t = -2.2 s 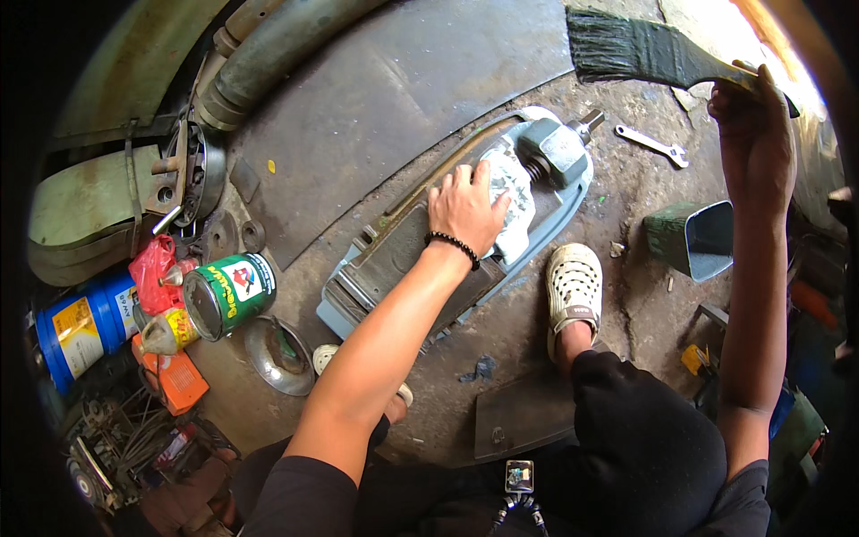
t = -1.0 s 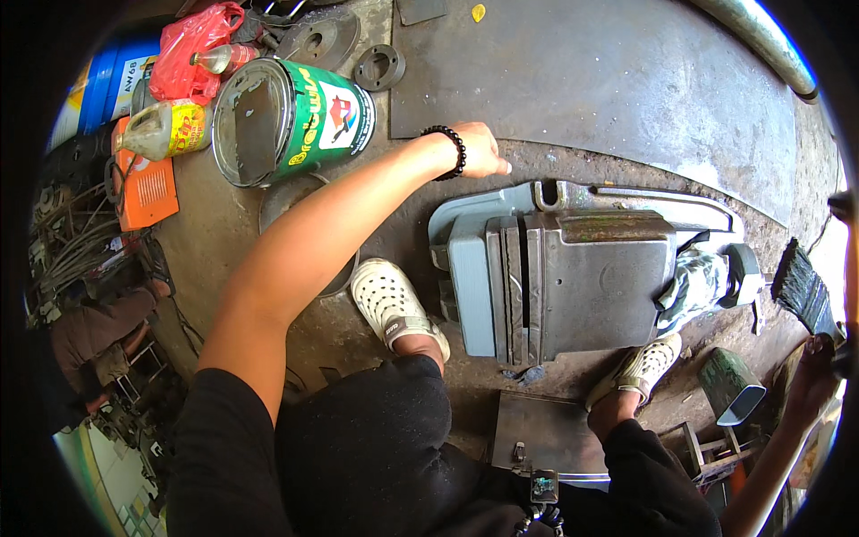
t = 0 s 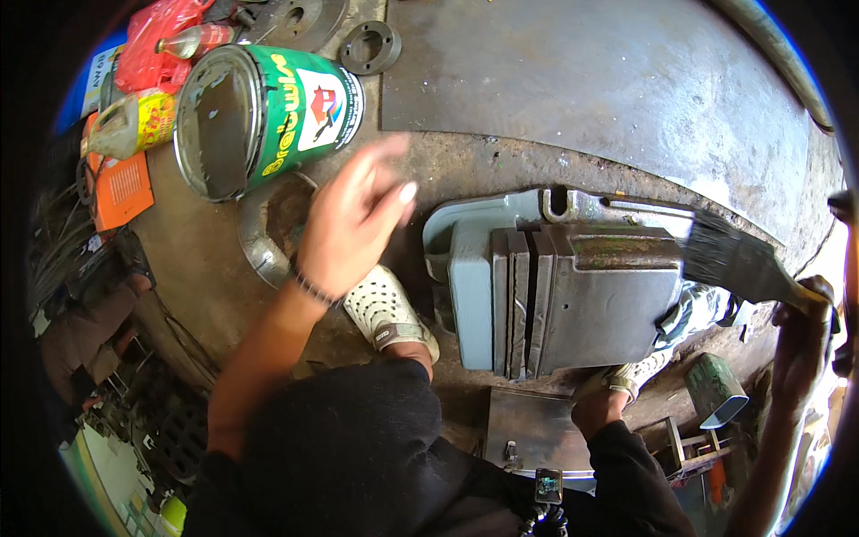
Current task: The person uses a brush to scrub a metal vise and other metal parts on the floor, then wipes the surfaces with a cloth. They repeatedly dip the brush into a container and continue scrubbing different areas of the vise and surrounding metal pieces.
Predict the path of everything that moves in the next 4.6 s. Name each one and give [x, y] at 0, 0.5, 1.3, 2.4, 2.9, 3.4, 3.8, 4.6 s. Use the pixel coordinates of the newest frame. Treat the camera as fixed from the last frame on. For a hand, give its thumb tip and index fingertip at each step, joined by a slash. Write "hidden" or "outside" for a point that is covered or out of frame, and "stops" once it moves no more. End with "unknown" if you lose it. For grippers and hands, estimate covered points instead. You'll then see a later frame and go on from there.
paintbrush with yellow and black handle: [765, 275] [535, 202] [574, 184] [574, 157] [591, 141] [555, 171] [551, 181] [524, 181]
left hand: [402, 189]/[400, 157] [354, 323]/[360, 327] [371, 337]/[375, 332] [363, 337]/[346, 342] [362, 325]/[348, 325] [362, 322]/[346, 319] stops
right hand: [821, 309]/[808, 284] [567, 234]/[570, 202] [615, 187]/[615, 166] [621, 135]/[609, 130] [641, 130]/[636, 120] [571, 166]/[579, 154] [568, 175]/[575, 164] [550, 208]/[552, 177]

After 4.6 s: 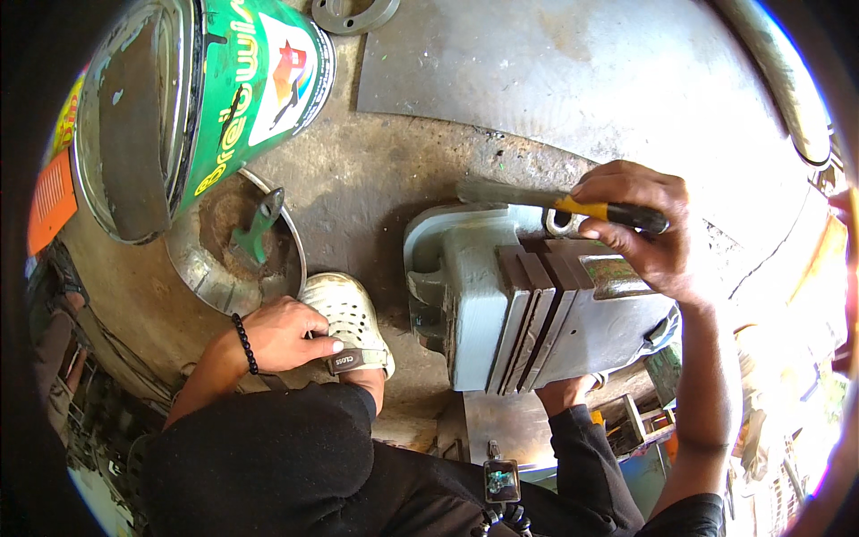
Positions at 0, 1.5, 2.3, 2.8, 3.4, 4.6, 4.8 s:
paintbrush with yellow and black handle: [553, 201] [595, 170] [598, 172] [594, 167] [460, 209] [534, 163] [465, 183]
right hand: [584, 240]/[586, 201] [620, 184]/[619, 152] [631, 179]/[633, 149] [633, 201]/[628, 165] [478, 213]/[480, 193] [554, 153]/[558, 144] [475, 167]/[486, 158]

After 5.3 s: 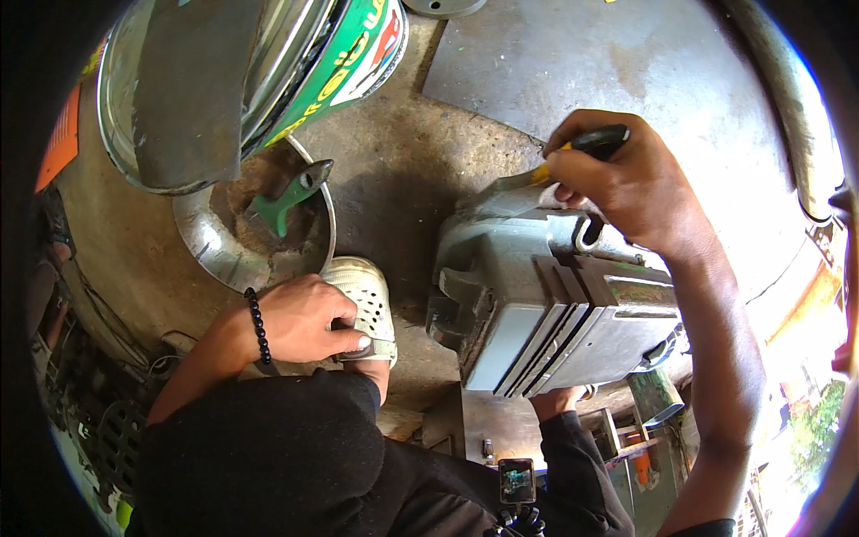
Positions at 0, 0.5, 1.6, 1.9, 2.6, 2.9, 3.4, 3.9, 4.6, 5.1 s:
paintbrush with yellow and black handle: [532, 177] [631, 159] [407, 203] [425, 176] [544, 162] [535, 184] [608, 168] [514, 225] [460, 276] [456, 258]
right hand: [558, 158]/[554, 165] [649, 150]/[649, 153] [410, 192]/[424, 179] [433, 153]/[445, 152] [567, 136]/[568, 141] [560, 169]/[565, 168] [680, 158]/[662, 139] [553, 217]/[556, 179] [477, 268]/[480, 260] [474, 267]/[471, 251]

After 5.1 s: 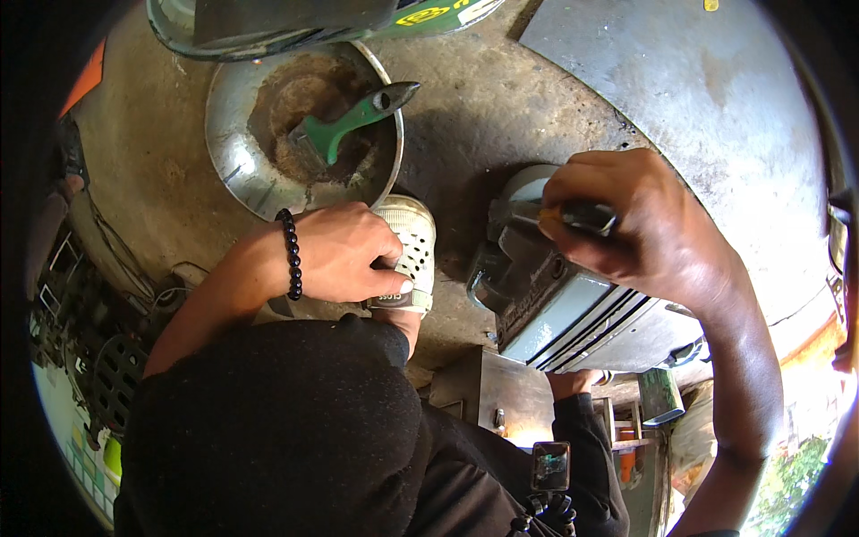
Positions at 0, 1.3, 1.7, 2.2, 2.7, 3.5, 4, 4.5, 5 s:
paintbrush with yellow and black handle: [542, 215] [608, 215] [709, 236] [761, 230] [767, 369] [766, 444] outside outside outside
stained white cloth: [685, 352] [685, 352] [685, 352] [685, 352] [685, 352] [685, 352] [685, 352] [685, 352] [670, 403]
left hand: [401, 284]/[372, 269] [402, 280]/[375, 264] [406, 280]/[375, 265] [395, 285]/[371, 269] [381, 309]/[357, 306] [464, 505]/[461, 479] outside/[674, 495] outside outside
right hand: [560, 228]/[561, 211] [644, 246]/[645, 207] [732, 271]/[740, 236] [806, 302]/[804, 256] [787, 392]/[781, 380] [753, 461]/[754, 455] outside/[669, 533] [656, 421]/[708, 407] [668, 413]/[678, 400]

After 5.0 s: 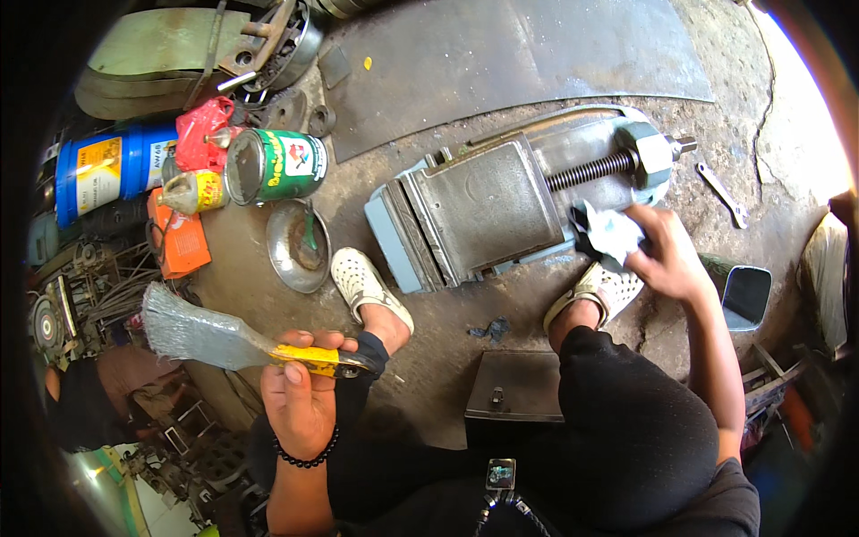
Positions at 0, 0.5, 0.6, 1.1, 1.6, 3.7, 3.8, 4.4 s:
paintbrush with yellow and black handle: [252, 346] [287, 342] [299, 344] [299, 328] [299, 335] [473, 221] [485, 223] [753, 307]
stained white cloth: [607, 234] [650, 343] [652, 353] [669, 435] [735, 487] hidden hidden [761, 399]
metal wrench: [722, 195] [722, 195] [722, 195] [722, 195] [722, 195] [703, 179] [704, 181] [766, 204]
left hand: [285, 370]/[305, 336] [317, 364]/[333, 338] [329, 367]/[345, 341] [321, 345]/[344, 314] [319, 351]/[344, 317] [504, 253]/[505, 231] [518, 256]/[518, 237] [745, 331]/[738, 320]
right hand: [633, 249]/[629, 227] [635, 316]/[648, 329] [639, 330]/[649, 339] [678, 424]/[668, 426] [747, 491]/[742, 491] [705, 187]/[707, 185] [704, 186]/[706, 183] [773, 195]/[776, 195]

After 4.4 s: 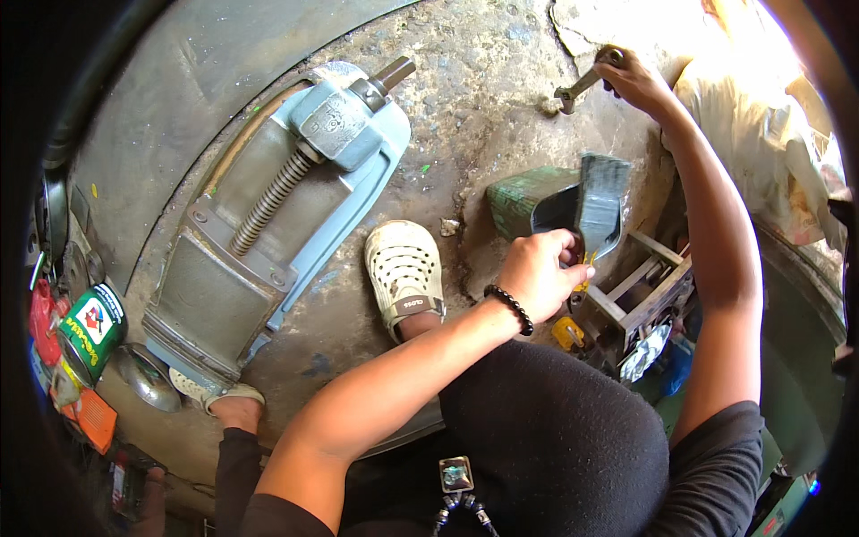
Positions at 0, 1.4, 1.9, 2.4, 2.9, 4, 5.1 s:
paintbrush with yellow and black handle: [595, 236] [550, 255] stops
metal wrench: [588, 79] [461, 116] [455, 96] [466, 68] [470, 94] [466, 95] [456, 105]
left hand: [591, 272]/[576, 257] [223, 276]/[212, 260] [221, 255]/[194, 235] [229, 253]/[202, 228] [221, 255]/[196, 231] stops
right hand: [596, 65]/[601, 63] [482, 139]/[484, 181] [468, 103]/[496, 149] [469, 66]/[520, 90] [466, 121]/[494, 135] [454, 120]/[471, 127] [455, 108]/[470, 131]

